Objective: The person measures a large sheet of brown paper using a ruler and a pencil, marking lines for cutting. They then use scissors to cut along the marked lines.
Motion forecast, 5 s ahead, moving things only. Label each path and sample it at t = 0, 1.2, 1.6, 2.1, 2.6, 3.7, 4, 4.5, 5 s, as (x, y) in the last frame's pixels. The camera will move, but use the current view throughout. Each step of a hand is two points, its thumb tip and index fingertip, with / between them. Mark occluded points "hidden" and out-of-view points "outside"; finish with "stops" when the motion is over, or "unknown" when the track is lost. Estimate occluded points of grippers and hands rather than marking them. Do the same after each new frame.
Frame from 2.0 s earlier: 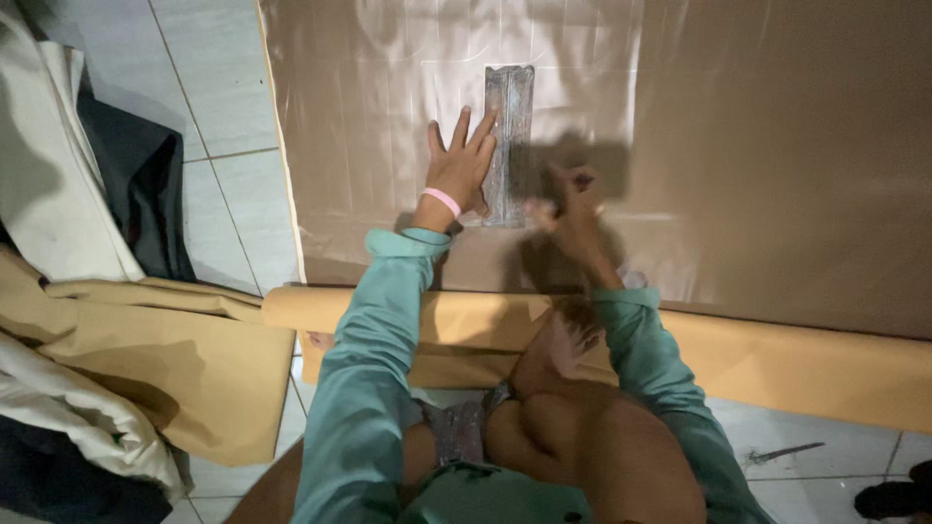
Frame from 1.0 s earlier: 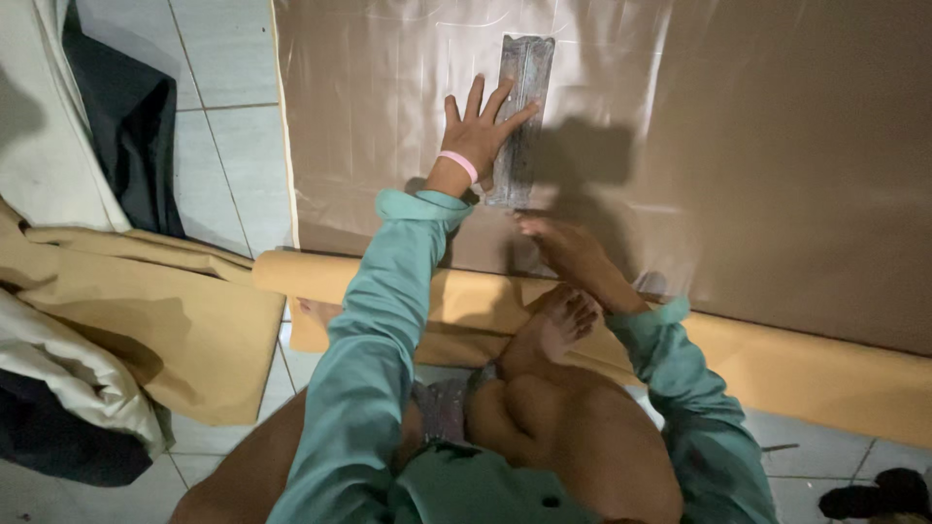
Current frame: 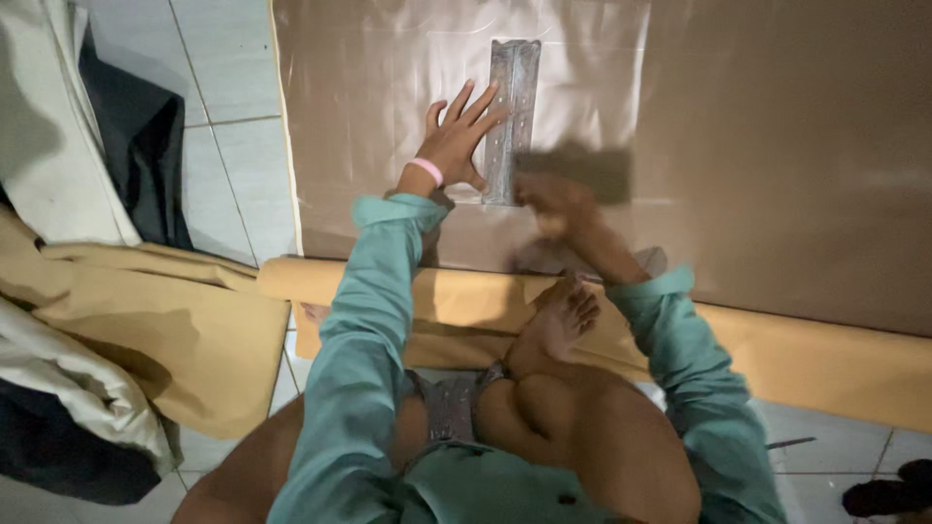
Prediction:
long grey pattern template: (510, 122) (561, 125) (561, 125) (560, 125) (561, 124) (581, 133) (610, 137) stops
thin marking pen: hidden (617, 185) (622, 168) (612, 54) (553, 216) (587, 166) (631, 179) (628, 188) (639, 184)
left hand: (480, 196)/(509, 109) (524, 204)/(564, 124) (525, 203)/(566, 125) (524, 203)/(563, 125) (523, 200)/(564, 121) (542, 211)/(585, 131) (572, 211)/(613, 134) stops
right hand: (539, 202)/(532, 187) (643, 187)/(625, 184) (643, 176)/(628, 170) (626, 72)/(618, 60) (574, 245)/(561, 224) (615, 183)/(598, 196) (664, 188)/(645, 182) (662, 198)/(645, 193) (671, 194)/(655, 189)

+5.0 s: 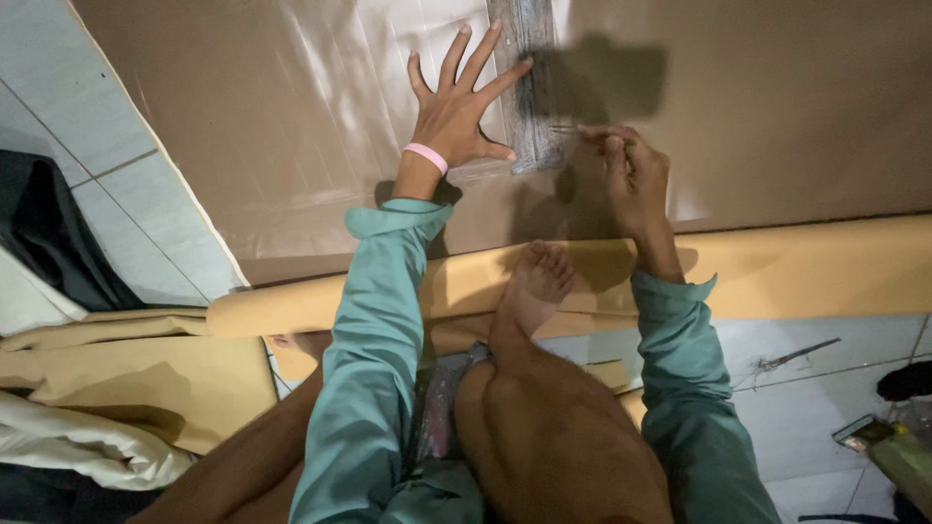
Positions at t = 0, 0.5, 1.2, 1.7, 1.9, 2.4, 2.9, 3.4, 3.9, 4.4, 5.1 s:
long grey pattern template: (532, 73) (531, 73) (532, 75) (529, 70) (527, 71) (533, 70) (591, 53) stops
thin marking pen: (569, 130) (568, 141) (566, 156) (589, 143) (548, 27) (581, 134) (648, 156) (662, 146) (658, 93) outside (652, 108)
left hand: (508, 174)/(530, 65) (507, 172)/(528, 66) (509, 170)/(530, 65) (503, 168)/(526, 60) (507, 172)/(501, 40) (519, 169)/(537, 66) (565, 161)/(590, 53) (562, 166)/(593, 54) (564, 165)/(596, 53) (562, 163)/(593, 52) (559, 161)/(586, 47)
right hand: (608, 134)/(591, 130) (584, 13)/(579, 6) (588, 184)/(573, 160) (605, 165)/(595, 143) (584, 89)/(569, 56) (608, 165)/(599, 141) (683, 169)/(661, 157) (694, 158)/(671, 145) (685, 105)/(664, 91) (631, 15)/outside (667, 137)/(662, 103)

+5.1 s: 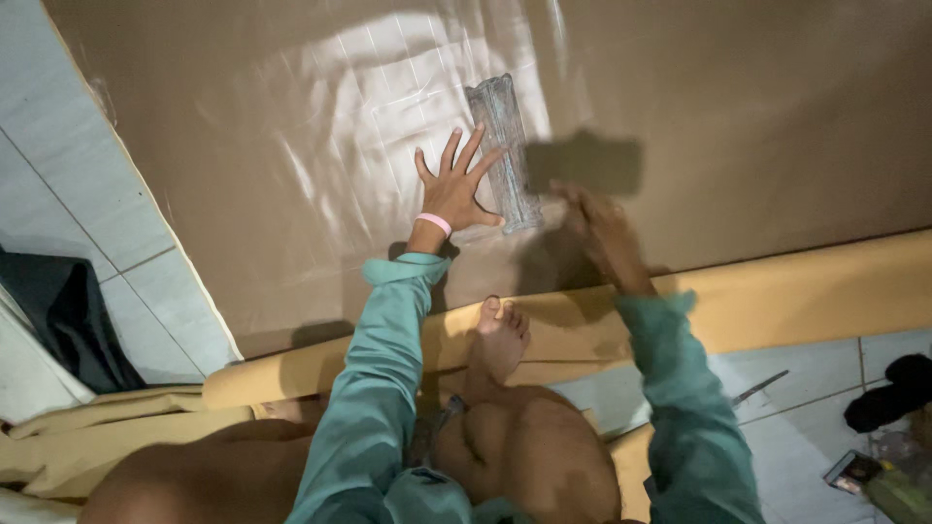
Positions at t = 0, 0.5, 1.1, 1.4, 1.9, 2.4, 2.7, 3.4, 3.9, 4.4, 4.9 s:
long grey pattern template: (505, 154) (507, 154) (554, 143) (556, 140) (556, 143) stops
thin marking pen: (553, 188) (573, 192) (596, 196) (598, 193) (604, 180) (590, 84) hidden hidden hidden hidden hidden
left hand: (496, 232)/(503, 149) (499, 231)/(502, 148) (543, 222)/(556, 141) (545, 222)/(557, 140) (549, 227)/(558, 143) (546, 224)/(558, 142) (546, 222)/(559, 143) (542, 221)/(555, 138) (546, 225)/(541, 133) (315, 299)/(288, 292) (346, 275)/(337, 249)
right hand: (570, 208)/(559, 184) (557, 245)/(540, 225) (622, 205)/(609, 196) (625, 204)/(611, 195) (628, 188)/(613, 179) (611, 100)/(598, 91) (588, 149)/(580, 138) (628, 188)/(613, 173) (607, 232)/(602, 220) (517, 267)/(515, 263) (422, 290)/(410, 276)

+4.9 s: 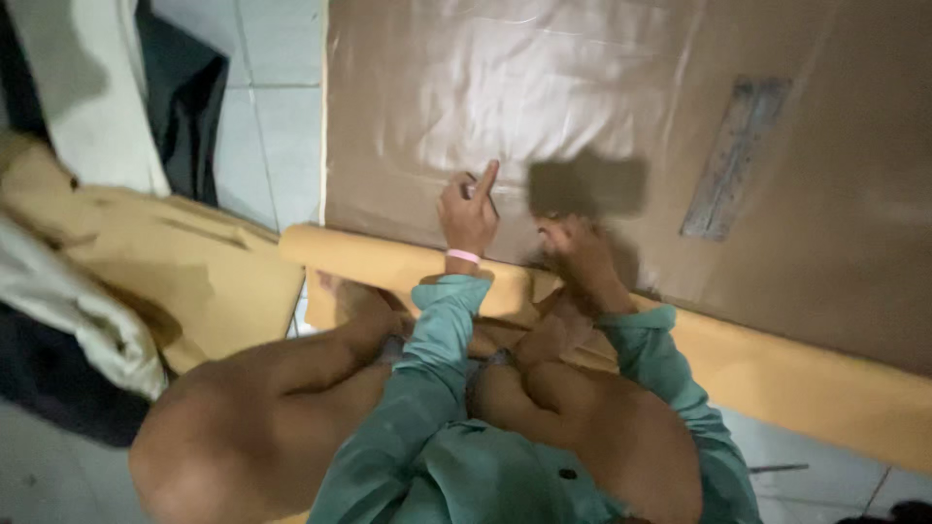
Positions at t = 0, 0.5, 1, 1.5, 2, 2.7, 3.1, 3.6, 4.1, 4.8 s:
long grey pattern template: (734, 160) (734, 160) (734, 160) (782, 176) (785, 166) stops
left hand: (478, 193)/(487, 163) (542, 232)/(536, 198) (572, 227)/(559, 198) (733, 231)/(766, 164) (756, 218)/(784, 143) (754, 225)/(786, 146) (756, 237)/(789, 144) (744, 230)/(797, 155) (742, 231)/(819, 157) (746, 234)/(795, 139)
right hand: (547, 239)/(544, 221) (564, 240)/(578, 216) (726, 271)/(746, 249) (765, 258)/(808, 203) (781, 251)/(812, 199) (783, 255)/(821, 206) (779, 252)/(817, 204) (889, 152)/(880, 143) (812, 227)/(806, 209) (818, 201)/(815, 182)

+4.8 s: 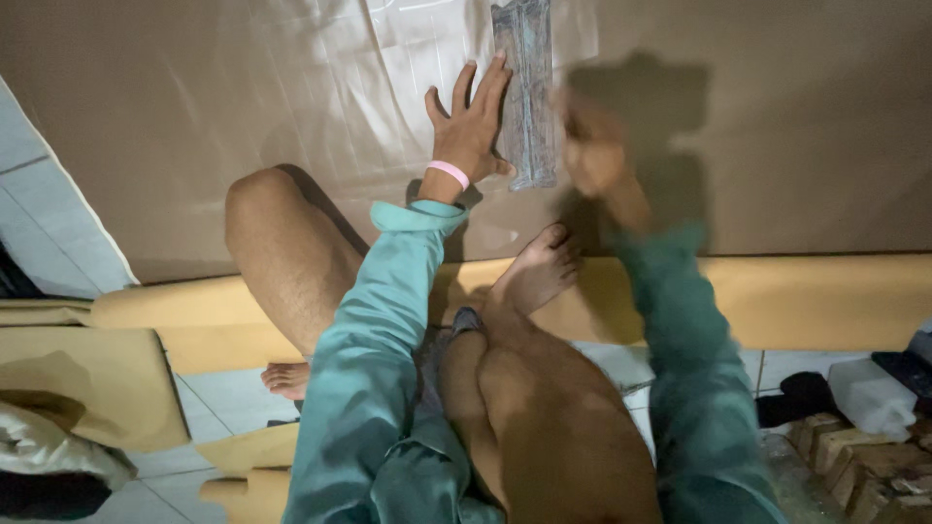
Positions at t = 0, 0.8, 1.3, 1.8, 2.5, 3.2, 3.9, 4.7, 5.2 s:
long grey pattern template: (526, 95) (585, 93) (590, 89) (592, 87) (592, 88) (592, 89) (597, 87) outside outside
thin marking pen: hidden (584, 153) (624, 144) (634, 128) (610, 171) hidden hidden hidden hidden
left hand: (510, 181)/(505, 69) (562, 182)/(584, 96) (564, 179)/(588, 90) (563, 179)/(588, 89) (562, 177)/(585, 88) (561, 180)/(584, 91) (562, 175)/(562, 66) (473, 32)/outside outside
right hand: (571, 124)/(562, 103) (611, 167)/(597, 159) (656, 160)/(643, 152) (662, 144)/(650, 132) (619, 189)/(611, 174) (623, 223)/(606, 193) (614, 88)/(601, 53) (687, 102)/(691, 85) outside

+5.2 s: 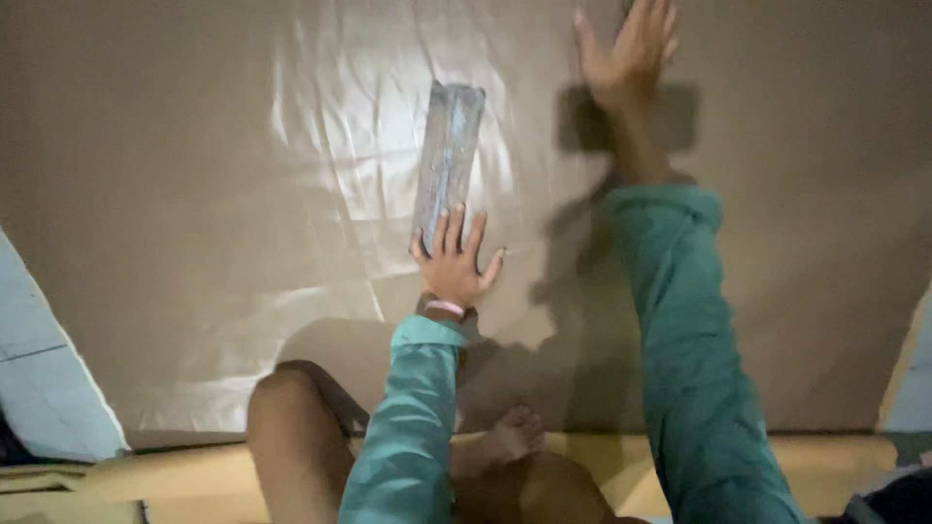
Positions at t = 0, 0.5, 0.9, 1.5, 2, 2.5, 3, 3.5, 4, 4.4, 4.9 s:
long grey pattern template: (449, 167) (446, 157) (444, 161) (454, 232) (454, 232) (454, 232) (508, 264) (586, 312) stops
short template with yellow taped ends: hidden hidden (583, 272) (585, 310) (588, 290) (582, 289) (447, 417) stops
left hand: (497, 253)/(478, 214) (496, 251)/(480, 217) (496, 252)/(476, 211) (524, 311)/(531, 284) (547, 306)/(555, 279) (495, 274)/(470, 248) (524, 291)/(483, 259) (561, 336)/(549, 287) (563, 349)/(556, 283) stops
right hand: (581, 26)/outside outside (563, 312)/(615, 284) (590, 336)/(614, 303) (585, 320)/(612, 289) (577, 322)/(600, 292) (540, 391)/(546, 376) (600, 360)/(623, 322) (588, 364)/(609, 325) stops

